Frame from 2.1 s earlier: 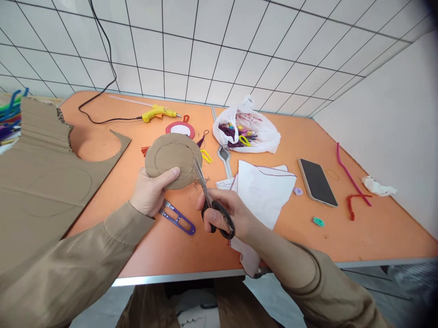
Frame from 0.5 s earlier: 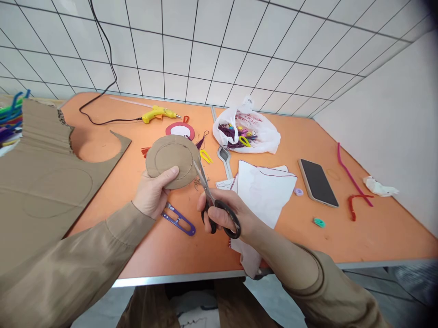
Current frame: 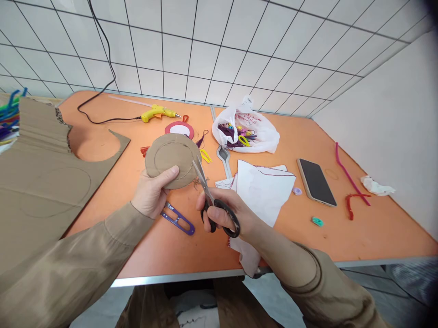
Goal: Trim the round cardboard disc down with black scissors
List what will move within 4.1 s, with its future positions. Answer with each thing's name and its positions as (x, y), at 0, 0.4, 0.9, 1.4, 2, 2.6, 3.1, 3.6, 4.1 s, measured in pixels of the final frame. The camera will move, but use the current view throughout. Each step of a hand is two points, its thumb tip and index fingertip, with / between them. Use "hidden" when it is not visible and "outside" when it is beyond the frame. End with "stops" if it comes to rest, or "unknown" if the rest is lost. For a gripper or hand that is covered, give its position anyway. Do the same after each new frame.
right hand: (205, 211)/(205, 212) (203, 211)/(205, 212) (198, 214)/(203, 212) (196, 216)/(202, 211) stops

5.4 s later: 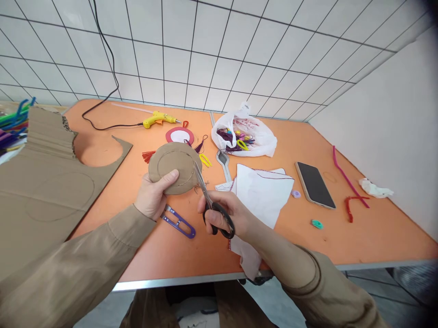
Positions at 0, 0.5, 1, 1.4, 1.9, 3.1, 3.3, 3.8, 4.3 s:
round cardboard disc: (175, 169) (175, 169) (175, 168) (173, 167) (169, 162) (174, 166) stops
left hand: (181, 170)/(177, 160) (181, 170)/(177, 158) (181, 169)/(178, 160) (179, 168)/(176, 157) (172, 163)/(168, 153) (178, 167)/(175, 159) (180, 168)/(175, 159) stops
right hand: (199, 217)/(206, 216) (197, 222)/(207, 217) (195, 219)/(205, 215) (199, 219)/(206, 214) (208, 218)/(203, 213) (202, 217)/(205, 212) (201, 219)/(206, 214) (198, 224)/(206, 215) (199, 217)/(210, 214)

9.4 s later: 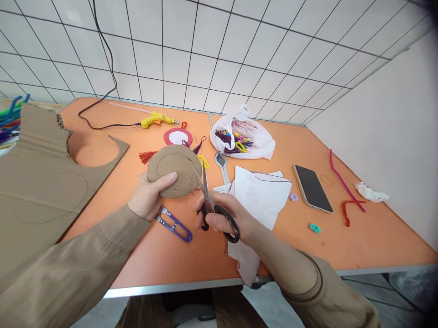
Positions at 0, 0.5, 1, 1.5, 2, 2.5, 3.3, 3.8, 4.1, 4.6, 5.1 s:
round cardboard disc: (174, 171) (173, 171) (173, 172) (174, 172) (173, 170) (172, 170) (174, 173) (174, 172) (173, 172) (174, 172) (162, 161)
left hand: (179, 171)/(177, 162) (179, 172)/(176, 162) (178, 172)/(175, 161) (178, 170)/(176, 161) (177, 170)/(175, 161) (176, 170)/(174, 161) (179, 174)/(177, 163) (178, 174)/(176, 163) (179, 175)/(177, 162) (178, 172)/(178, 161) (165, 160)/(160, 145)
right hand: (199, 223)/(203, 213) (196, 221)/(203, 216) (197, 221)/(207, 216) (197, 222)/(205, 218) (203, 216)/(206, 216) (202, 220)/(205, 217) (201, 224)/(206, 217) (201, 224)/(208, 218) (201, 223)/(210, 219) (198, 223)/(205, 216) (215, 221)/(206, 217)

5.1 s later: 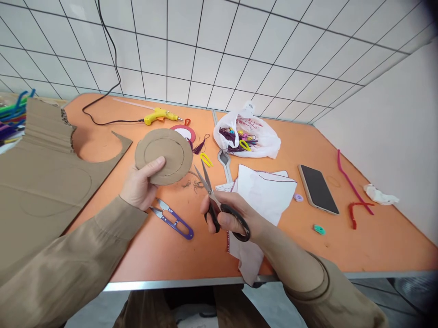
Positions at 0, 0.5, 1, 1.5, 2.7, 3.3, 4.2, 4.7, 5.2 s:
round cardboard disc: (164, 157) (171, 162) (175, 167) stops
left hand: (167, 156)/(162, 140) (174, 162)/(171, 147) (180, 168)/(178, 157) (180, 169)/(178, 159) (181, 169)/(180, 161) (181, 169)/(180, 159) (182, 170)/(180, 157) (179, 167)/(178, 158) (181, 170)/(180, 159)
right hand: (217, 218)/(207, 214) (217, 219)/(206, 213) (212, 216)/(206, 210) (205, 223)/(207, 212) (204, 221)/(213, 214) (217, 217)/(212, 214) (205, 221)/(214, 216) (214, 219)/(212, 215) (215, 218)/(213, 215)

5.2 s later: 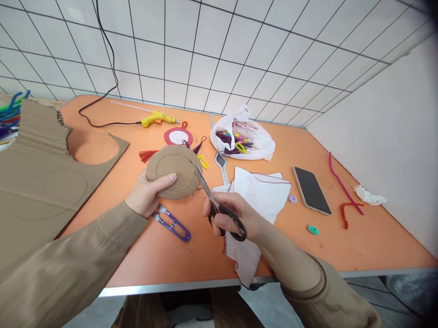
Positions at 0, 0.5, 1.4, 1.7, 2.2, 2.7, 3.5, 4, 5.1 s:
round cardboard disc: (174, 172) (174, 173) (173, 171) (174, 172) (174, 173) (175, 174) (174, 172) (174, 173) (159, 159)
left hand: (179, 173)/(178, 162) (180, 175)/(178, 162) (177, 171)/(175, 160) (179, 172)/(177, 161) (180, 176)/(179, 161) (180, 175)/(179, 162) (177, 173)/(179, 161) (181, 176)/(181, 160) (164, 161)/(162, 151)
right hand: (212, 220)/(210, 217) (210, 224)/(211, 219) (208, 225)/(209, 217) (214, 222)/(209, 217) (207, 227)/(211, 219) (203, 225)/(210, 216) (203, 228)/(209, 217) (201, 229)/(210, 219) (209, 235)/(204, 220)

